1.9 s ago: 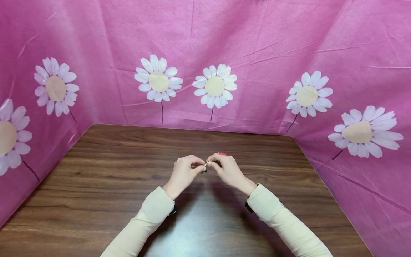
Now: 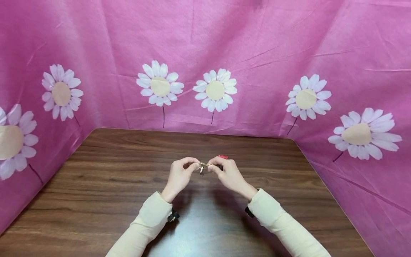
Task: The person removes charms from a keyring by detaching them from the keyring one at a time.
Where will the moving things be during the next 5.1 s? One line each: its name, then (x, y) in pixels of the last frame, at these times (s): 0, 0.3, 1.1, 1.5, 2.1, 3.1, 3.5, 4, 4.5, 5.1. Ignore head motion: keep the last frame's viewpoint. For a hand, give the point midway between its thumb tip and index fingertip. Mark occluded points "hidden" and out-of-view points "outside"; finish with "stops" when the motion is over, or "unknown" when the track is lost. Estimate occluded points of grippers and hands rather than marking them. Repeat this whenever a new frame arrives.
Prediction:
metal keyring with silver key: (202, 169) (203, 166) (204, 168) (206, 169) (203, 172) (200, 168) (196, 171) (200, 176) (193, 170) (187, 168)
blue charm with gold ring: (207, 166) (209, 164) (210, 166) (211, 169) (211, 170) (223, 174) (226, 169) (228, 174) (226, 171) (223, 169)
left hand: (203, 165) (204, 163) (206, 163) (210, 169) (208, 168) (203, 164) (201, 167) (205, 174) (194, 170) (187, 165)
right hand: (211, 169) (212, 168) (214, 167) (214, 169) (213, 170) (223, 168) (227, 165) (226, 171) (224, 170) (224, 168)

